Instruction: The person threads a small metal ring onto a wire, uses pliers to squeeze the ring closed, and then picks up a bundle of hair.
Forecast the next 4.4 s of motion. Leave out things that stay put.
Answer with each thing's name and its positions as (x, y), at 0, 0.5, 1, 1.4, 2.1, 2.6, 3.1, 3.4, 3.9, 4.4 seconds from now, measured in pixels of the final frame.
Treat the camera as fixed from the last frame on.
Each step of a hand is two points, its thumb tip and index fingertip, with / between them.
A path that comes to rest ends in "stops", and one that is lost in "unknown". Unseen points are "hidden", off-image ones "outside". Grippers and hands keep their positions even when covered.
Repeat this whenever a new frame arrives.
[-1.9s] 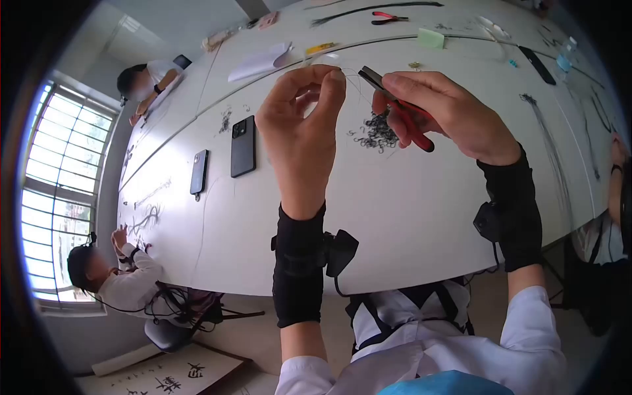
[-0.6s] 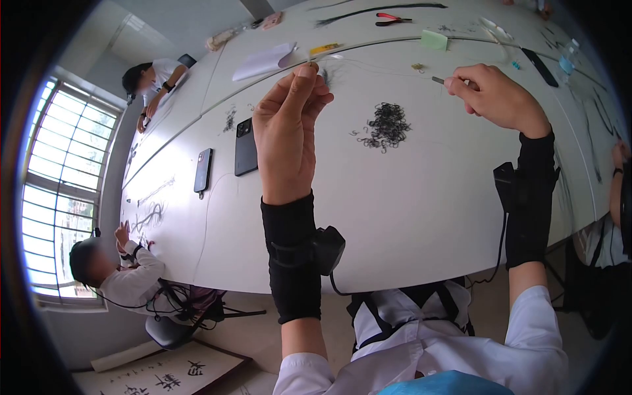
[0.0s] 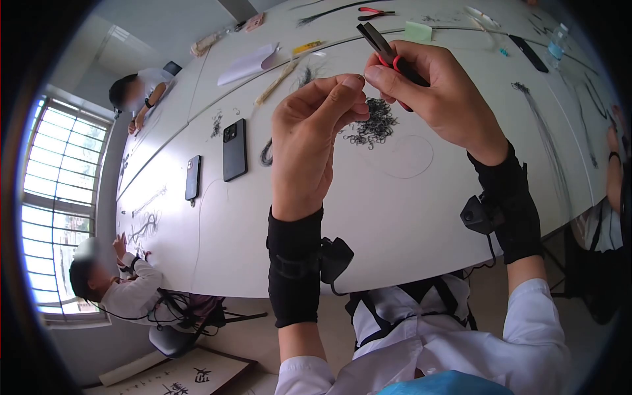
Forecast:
red-handled pliers: (391, 60) (387, 64) (385, 90) (375, 102) (458, 37) (398, 74) (382, 68) stops
small metal hook ring: (363, 78) (359, 81) (334, 69) hidden hidden hidden (353, 79) (359, 81) stops
thin wire strand: (431, 158) (430, 158) (428, 163) (428, 171) (397, 186) (385, 198) (403, 172) (408, 176) (411, 172) (415, 167)
left hand: (351, 80)/(362, 84) (350, 82)/(358, 86) (327, 72)/(330, 76) (325, 75)/(326, 77) (316, 79)/(321, 82) (319, 84)/(324, 85) (345, 77)/(353, 85) (347, 82)/(357, 93) stops
right hand: (371, 73)/(378, 81) (370, 78)/(379, 86) (376, 79)/(378, 110) (360, 86)/(371, 126) (452, 14)/(451, 32) (394, 52)/(387, 68) (363, 69)/(362, 84) (366, 68)/(367, 87) (363, 76)/(372, 95) (363, 73)/(370, 92)

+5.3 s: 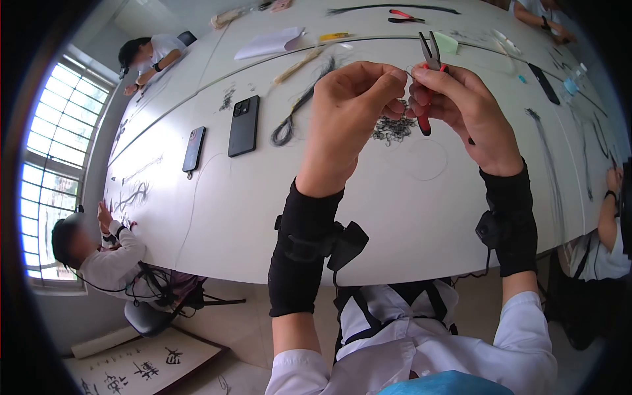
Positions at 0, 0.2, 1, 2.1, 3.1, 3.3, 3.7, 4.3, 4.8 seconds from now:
red-handled pliers: (433, 71) (433, 71) (435, 73) (435, 73) (412, 97) (411, 96) (409, 89) (424, 82) (452, 60)
small metal hook ring: (408, 73) (409, 75) (402, 80) (403, 81) (387, 68) (388, 68) (388, 67) (405, 76) (427, 55)
left hand: (399, 77)/(400, 76) (388, 77)/(394, 60) (391, 87)/(389, 80) (395, 88)/(393, 82) (383, 71)/(376, 70) (383, 72)/(375, 68) (385, 72)/(376, 70) (391, 77)/(391, 70) (392, 72)/(389, 76)
right hand: (423, 68)/(414, 87) (427, 70)/(416, 90) (424, 73)/(420, 98) (412, 81)/(410, 88) (408, 81)/(403, 119) (405, 82)/(406, 118) (401, 85)/(413, 115) (420, 68)/(410, 99) (442, 58)/(429, 74)

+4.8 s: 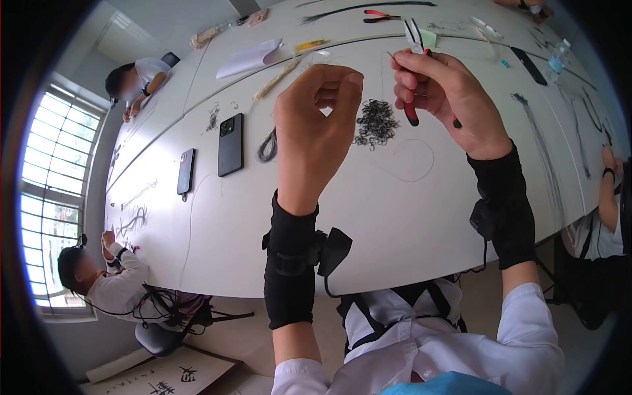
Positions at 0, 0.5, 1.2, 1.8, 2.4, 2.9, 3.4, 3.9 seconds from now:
red-handled pliers: (418, 55) (410, 63) (393, 78) (374, 97) (370, 95) (393, 76) (400, 69) (400, 69)
small metal hook ring: (390, 54) (374, 70) (372, 88) (347, 74) (346, 75) (370, 84) (373, 78) (371, 72)
thin wire strand: (430, 170) (429, 166) (423, 169) (411, 174) (411, 176) (422, 170) stops
left hand: (356, 78)/(354, 82) (370, 75)/(370, 75) (364, 96)/(361, 84) (343, 83)/(336, 78) (344, 86)/(337, 83) (357, 88)/(358, 79) (368, 82)/(367, 82) (363, 76)/(368, 76)
right hand: (406, 55)/(396, 74) (386, 69)/(386, 85) (381, 77)/(387, 108) (364, 85)/(378, 126) (362, 90)/(384, 130) (379, 78)/(379, 101) (381, 72)/(377, 85) (381, 74)/(374, 84)

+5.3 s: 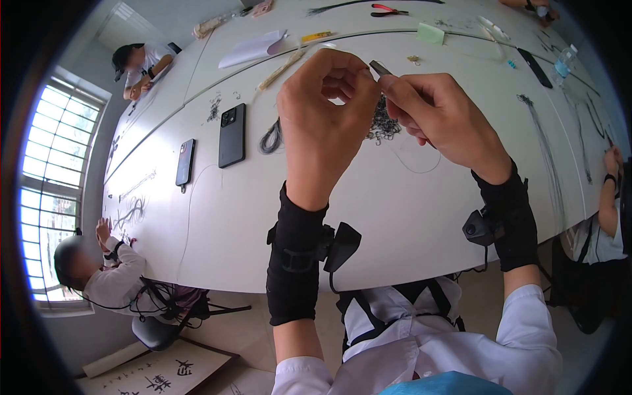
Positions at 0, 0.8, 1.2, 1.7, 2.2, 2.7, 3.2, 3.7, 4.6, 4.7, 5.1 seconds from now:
red-handled pliers: (394, 85) (416, 67) (417, 67) (420, 64) (415, 86) (401, 87) (394, 84) (392, 86) (419, 66) stops
small metal hook ring: (369, 67) (388, 67) (391, 66) (391, 65) (394, 92) (353, 60) (365, 63) (365, 63) (390, 76) (390, 74) (391, 79)
thin wire strand: (433, 169) (440, 162) (440, 162) (444, 162) (442, 168) (437, 169) (424, 172) (422, 173) (438, 168) stops
left hand: (367, 74)/(362, 70) (381, 72)/(386, 73) (384, 71)/(393, 76) (368, 68)/(374, 63) (380, 97)/(387, 82) (346, 71)/(340, 66) (360, 74)/(353, 70) (361, 75)/(356, 75) (375, 82)/(380, 71) (375, 81)/(381, 68) (374, 87)/(380, 76)
right hand: (381, 83)/(397, 122) (404, 71)/(397, 87) (406, 69)/(397, 89) (410, 68)/(401, 89) (414, 82)/(409, 111) (388, 86)/(401, 122) (379, 86)/(397, 116) (382, 88)/(400, 115) (406, 69)/(404, 90) (408, 66)/(407, 89) (402, 71)/(409, 98)

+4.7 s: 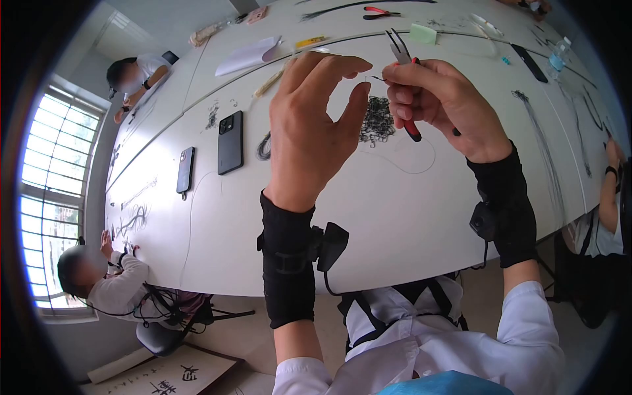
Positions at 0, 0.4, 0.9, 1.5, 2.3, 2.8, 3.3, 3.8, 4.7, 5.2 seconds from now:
red-handled pliers: (405, 67) (401, 69) (583, 91) hidden (525, 81) (429, 95) (283, 124) (283, 119) (342, 125) (333, 153)
thin wire strand: (428, 169) (426, 169) (480, 76) hidden hidden hidden hidden hidden hidden hidden
bundle of gray hair-like strands: (267, 141) (267, 141) (267, 141) (267, 141) (267, 141) (267, 141) (252, 143) (259, 139) (294, 174) (315, 193)
thin wire strand: hidden hidden hidden hidden hidden hidden hidden hidden (320, 147) (320, 176)
left hand: (362, 86)/(366, 73) (361, 92)/(366, 81) (411, 108)/(408, 104) (442, 218)/(450, 213) (381, 181)/(387, 178) (261, 153)/(258, 142) (268, 137)/(268, 133) (261, 131)/(262, 118) (283, 208)/(285, 160) (260, 199)/(269, 207)

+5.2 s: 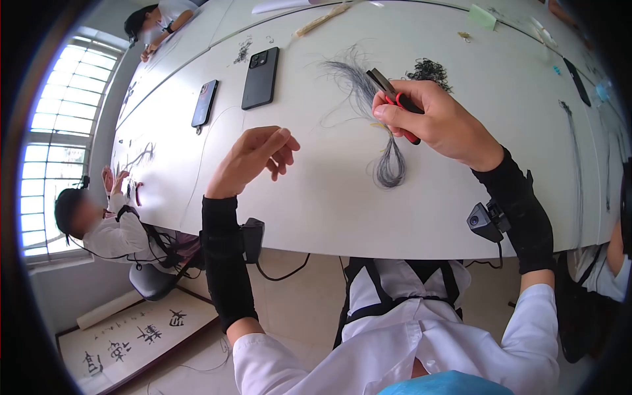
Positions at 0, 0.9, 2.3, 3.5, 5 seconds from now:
red-handled pliers: (393, 98) (495, 211) (497, 118) (514, 22) (494, 28)
bundle of gray hair-like strands: (385, 130) (338, 99) (334, 69) stops
thin wire strand: (373, 120) (412, 174) (428, 111) (490, 95) (496, 104)
small metal hook ring: hidden hidden (393, 79) (393, 79) (406, 60)
left hand: (291, 136)/(298, 148) (338, 89)/(344, 90) (333, 53)/(344, 60) (388, 70)/(389, 65) (400, 57)/(400, 59)
right hand: (377, 112)/(385, 119) (476, 232)/(476, 230) (487, 123)/(487, 119) (501, 13)/(483, 19) (478, 26)/(465, 35)

